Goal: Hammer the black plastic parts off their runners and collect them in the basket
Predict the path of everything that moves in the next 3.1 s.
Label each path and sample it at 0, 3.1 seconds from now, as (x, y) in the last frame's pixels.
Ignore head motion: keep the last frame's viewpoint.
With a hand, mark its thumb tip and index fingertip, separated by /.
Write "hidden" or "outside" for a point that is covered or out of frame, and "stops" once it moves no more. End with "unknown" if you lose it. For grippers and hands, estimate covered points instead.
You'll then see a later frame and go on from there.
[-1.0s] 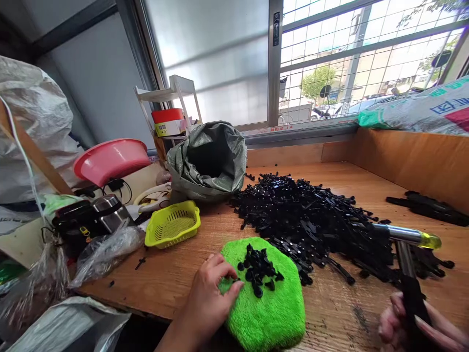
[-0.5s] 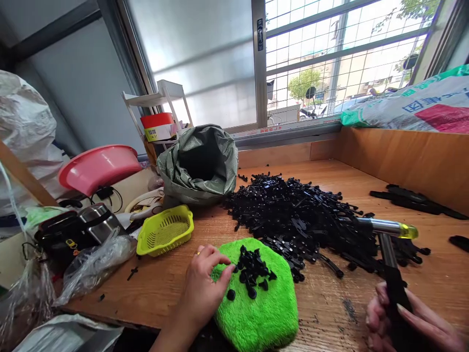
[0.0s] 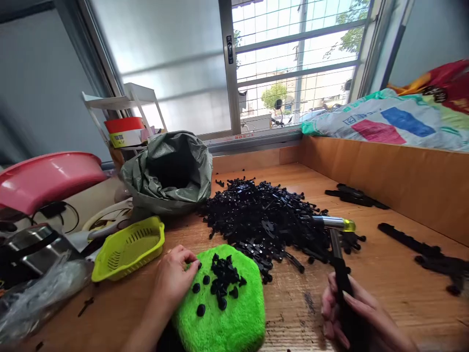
left hand: (197, 261)/(196, 268) (191, 262)/(188, 262)

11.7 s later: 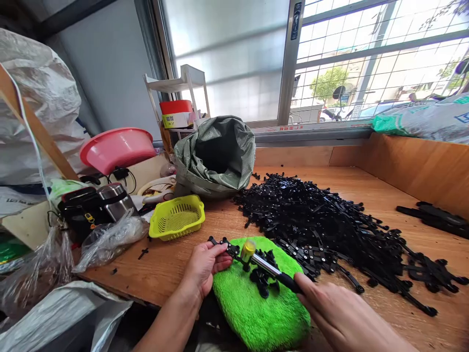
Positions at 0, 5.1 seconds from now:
hammer with yellow tip and black grip: (276, 274) (299, 258)
left hand: (227, 246)/(226, 246) (237, 251)/(229, 252)
right hand: (313, 289)/(295, 282) (318, 284)/(306, 277)

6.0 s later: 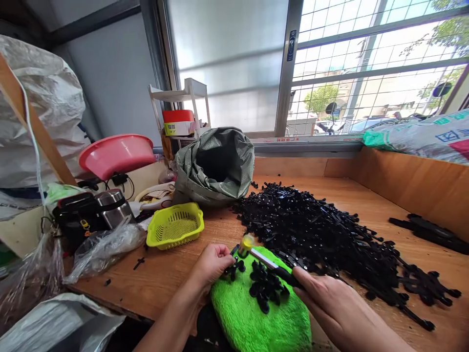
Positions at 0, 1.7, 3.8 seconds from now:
hammer with yellow tip and black grip: (274, 268) (311, 277) hidden
black plastic runner strip: (232, 259) (244, 247) (239, 308)
left hand: (237, 259)/(229, 259) (253, 250)/(244, 249) (247, 291)/(250, 295)
right hand: (300, 285)/(291, 290) (343, 319)/(324, 296) unknown

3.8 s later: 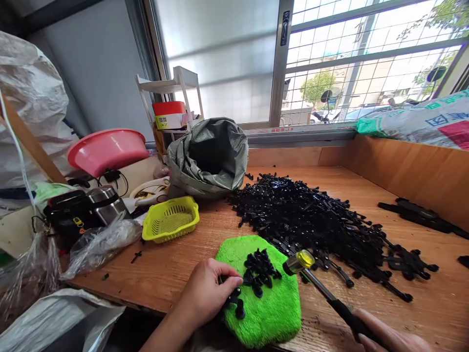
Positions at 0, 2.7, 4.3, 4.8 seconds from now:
black plastic runner strip: (234, 295) (229, 271) (233, 239) (233, 240)
left hand: (241, 279)/(244, 283) (228, 261)/(234, 262) (238, 239)/(231, 232) (242, 242)/(232, 237)

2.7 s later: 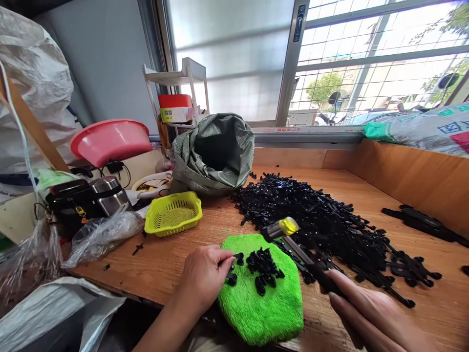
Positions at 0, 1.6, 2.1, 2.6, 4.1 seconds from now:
hammer with yellow tip and black grip: (308, 263) hidden hidden (281, 269) hidden
black plastic runner strip: (232, 268) (237, 236) (237, 238) (234, 238) hidden
left hand: (232, 259)/(237, 260) (242, 237)/(235, 230) (246, 241)/(236, 235) (248, 240)/(231, 235) (211, 251)/(209, 253)

